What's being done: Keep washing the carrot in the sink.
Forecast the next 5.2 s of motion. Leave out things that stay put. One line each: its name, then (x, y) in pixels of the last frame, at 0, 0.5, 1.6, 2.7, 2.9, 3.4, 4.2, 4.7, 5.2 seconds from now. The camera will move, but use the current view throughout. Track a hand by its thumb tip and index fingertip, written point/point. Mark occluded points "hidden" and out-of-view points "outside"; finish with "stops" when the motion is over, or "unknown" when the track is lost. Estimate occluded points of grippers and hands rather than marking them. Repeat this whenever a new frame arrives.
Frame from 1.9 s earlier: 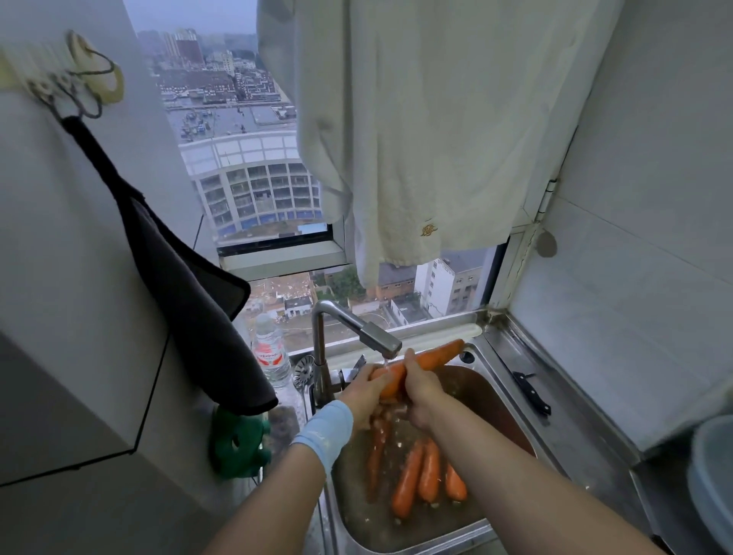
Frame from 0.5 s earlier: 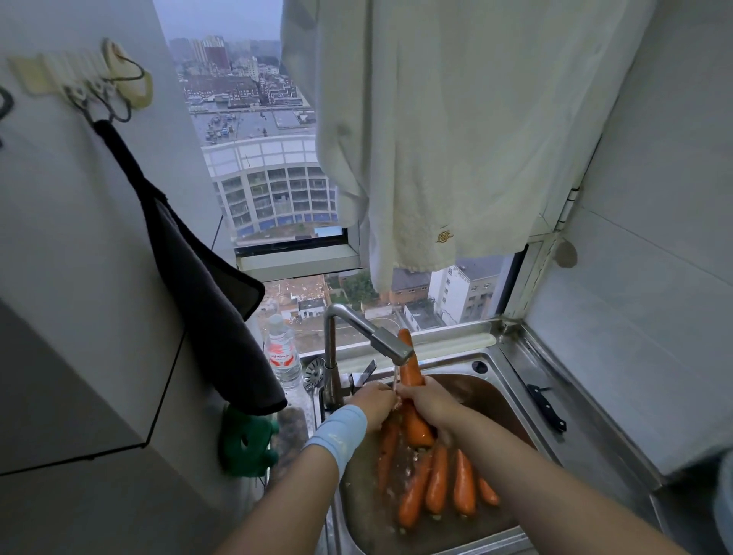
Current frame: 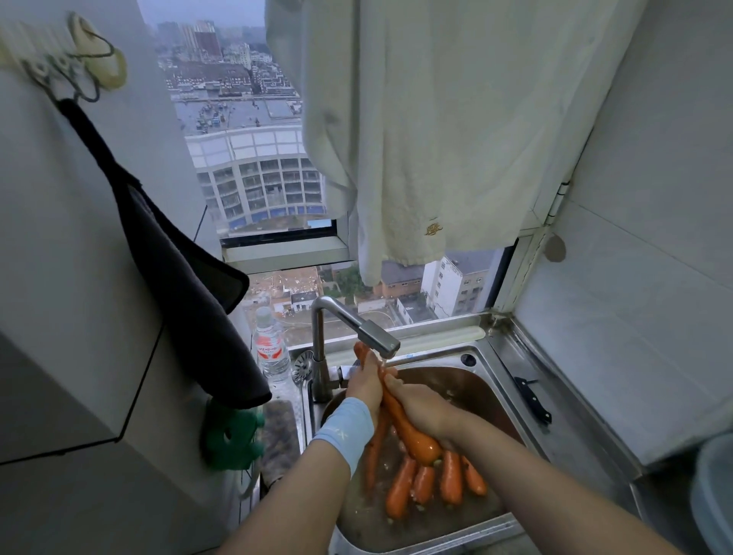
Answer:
large orange carrot: (397, 410) (394, 419) (417, 412) (414, 421) (418, 421) (413, 432) (421, 425) (419, 425) (408, 409)
left hand: (370, 351)/(386, 365) (362, 352)/(377, 367) (367, 350)/(380, 356) (365, 354)/(378, 360) (377, 348)/(393, 359) (356, 349)/(376, 364) (392, 350)/(394, 351) (376, 362)/(385, 356) (367, 342)/(379, 350)
right hand: (387, 372)/(379, 406) (379, 391)/(374, 402) (384, 377)/(386, 411) (386, 365)/(379, 406) (391, 357)/(382, 409) (372, 367)/(368, 399) (391, 352)/(379, 394) (377, 360)/(370, 390) (376, 377)/(377, 398)

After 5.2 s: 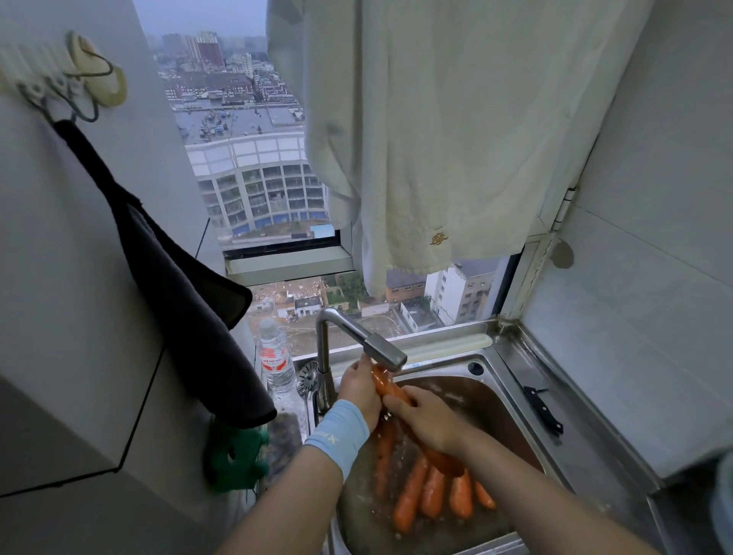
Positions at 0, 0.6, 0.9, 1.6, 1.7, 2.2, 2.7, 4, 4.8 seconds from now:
large orange carrot: (416, 423) (419, 436) (423, 427) (424, 435) (423, 433) (406, 427) (409, 429) (386, 411) (376, 394)
left hand: (372, 354)/(385, 362) (369, 350)/(385, 376) (377, 372)/(386, 367) (377, 351)/(388, 376) (371, 346)/(388, 373) (364, 355)/(381, 372) (380, 369)/(387, 382) (357, 353)/(375, 375) (362, 358)/(372, 371)
right hand: (383, 391)/(384, 412) (378, 414)/(382, 421) (395, 409)/(395, 420) (400, 376)/(394, 421) (398, 372)/(394, 427) (377, 410)/(382, 427) (402, 383)/(392, 425) (383, 411)/(377, 417) (374, 397)/(373, 403)

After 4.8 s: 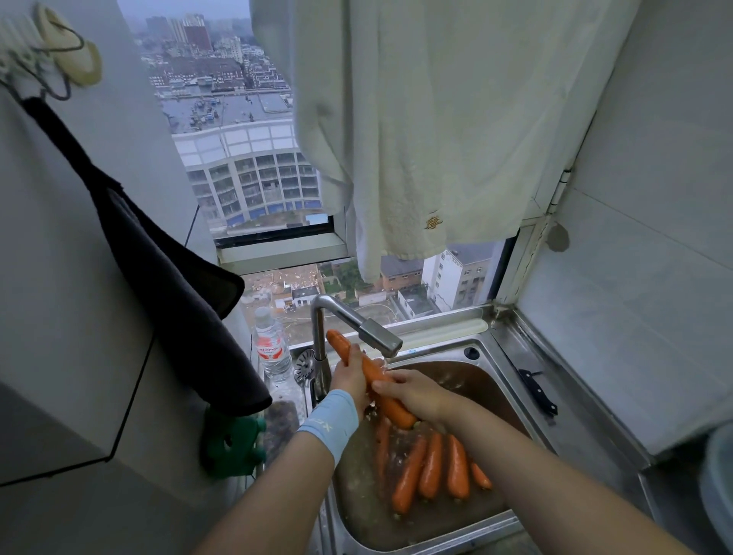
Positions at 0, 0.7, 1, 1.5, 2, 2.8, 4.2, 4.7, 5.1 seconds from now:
large orange carrot: (372, 380) (376, 378) (385, 378) (390, 366) (406, 369) (415, 381) (398, 380) (386, 391) (392, 411)
left hand: (358, 345)/(368, 357) (366, 357)/(375, 370) (389, 369)/(386, 362) (392, 368)/(392, 368) (377, 371)/(376, 376) (368, 396)/(357, 378) (359, 390)/(369, 419) (374, 384)/(375, 426) (377, 374)/(380, 383)
right hand: (370, 382)/(370, 388) (378, 370)/(374, 401) (402, 360)/(384, 391) (386, 357)/(380, 380) (381, 382)/(383, 366) (382, 357)/(400, 385) (369, 378)/(384, 391) (396, 355)/(380, 384) (373, 411)/(373, 417)

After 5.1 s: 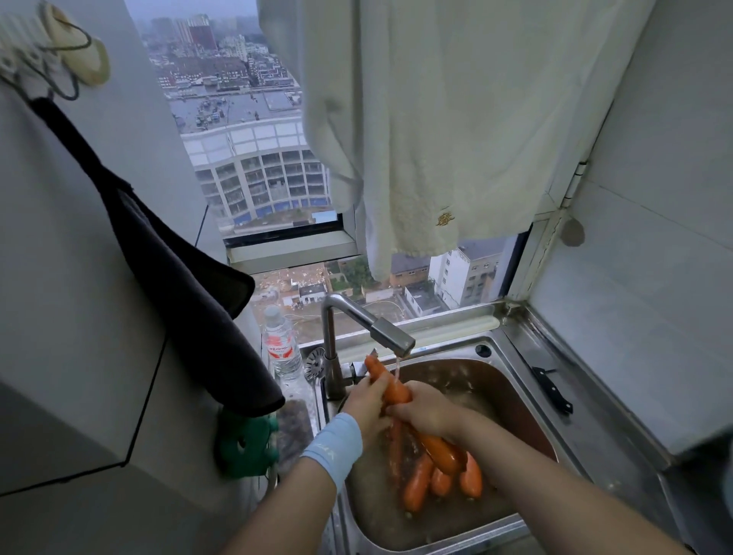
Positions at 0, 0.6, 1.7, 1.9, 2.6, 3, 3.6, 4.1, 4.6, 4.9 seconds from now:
large orange carrot: (412, 417) (452, 400) (455, 434) (455, 436) (457, 486) stops
long orange carrot: (395, 451) (395, 451) (395, 451) (395, 451) (401, 456) (405, 459) (410, 395) (402, 386) (403, 383) (406, 381)
left hand: (389, 374)/(391, 382) (390, 360)/(403, 372) (387, 454)/(383, 456) (373, 447)/(379, 454) (373, 437)/(373, 444) (396, 452)/(388, 437) (398, 429)/(390, 402) (402, 416)/(392, 383) (401, 401)/(392, 372) (402, 402)/(392, 373)
right hand: (386, 411)/(386, 417) (407, 419)/(407, 408) unknown

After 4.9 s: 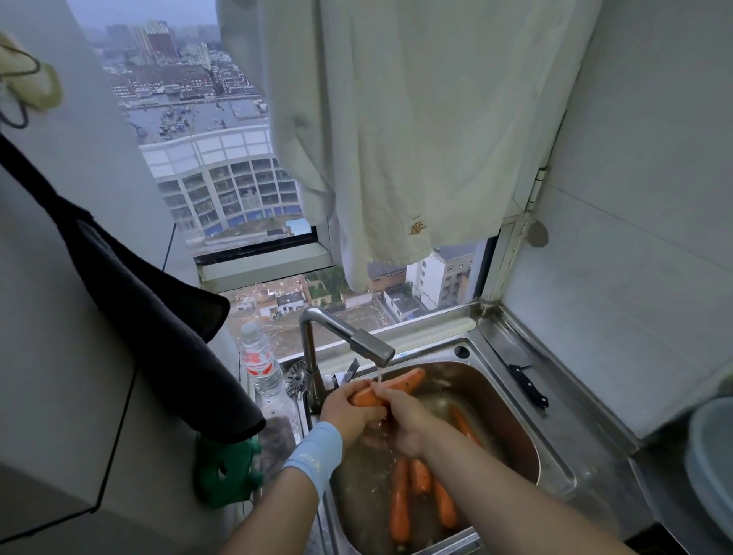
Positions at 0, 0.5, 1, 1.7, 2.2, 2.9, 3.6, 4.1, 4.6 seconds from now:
long orange carrot: (388, 389) (400, 394) (395, 387) (394, 377) (391, 391) (398, 402) (398, 411) (403, 401) (404, 400)
left hand: (386, 411)/(374, 383) (375, 393)/(371, 403) (377, 385)/(388, 414) (371, 388)/(379, 412) (363, 375)/(378, 408) (382, 381)/(388, 374) (371, 366)/(368, 369) (385, 372)/(389, 370) (391, 384)/(389, 372)
right hand: (372, 389)/(367, 405) (372, 395)/(378, 408) (392, 375)/(373, 403) (371, 385)/(372, 395) (373, 384)/(370, 392) (380, 388)/(375, 392) (362, 399)/(359, 370) (405, 419)/(389, 358) (408, 417)/(387, 352)

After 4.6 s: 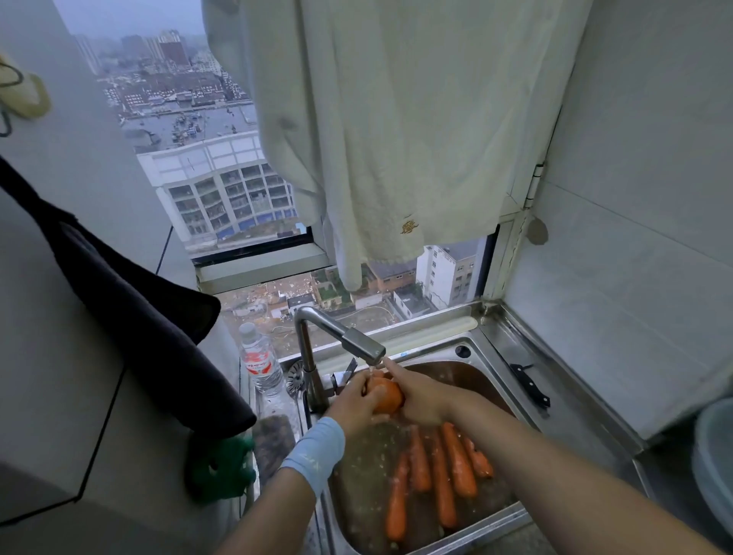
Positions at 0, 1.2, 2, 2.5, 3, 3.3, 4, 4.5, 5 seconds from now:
long orange carrot: (395, 398) (417, 386) (402, 388) (402, 391) (399, 409) (414, 413) (417, 416) (406, 404) (392, 390)
left hand: (384, 383)/(383, 371) (363, 366)/(370, 371) (372, 376)/(378, 373) (368, 365)/(374, 364) (359, 358)/(365, 365) (373, 375)/(375, 368) (373, 367)/(375, 368) (387, 375)/(379, 372) (366, 385)/(358, 393)
right hand: (401, 416)/(382, 351) (383, 364)/(387, 374) (393, 358)/(396, 380) (393, 351)/(389, 376) (359, 358)/(367, 397) (389, 359)/(382, 384) (388, 356)/(381, 396) (387, 349)/(383, 379) (368, 372)/(380, 395)

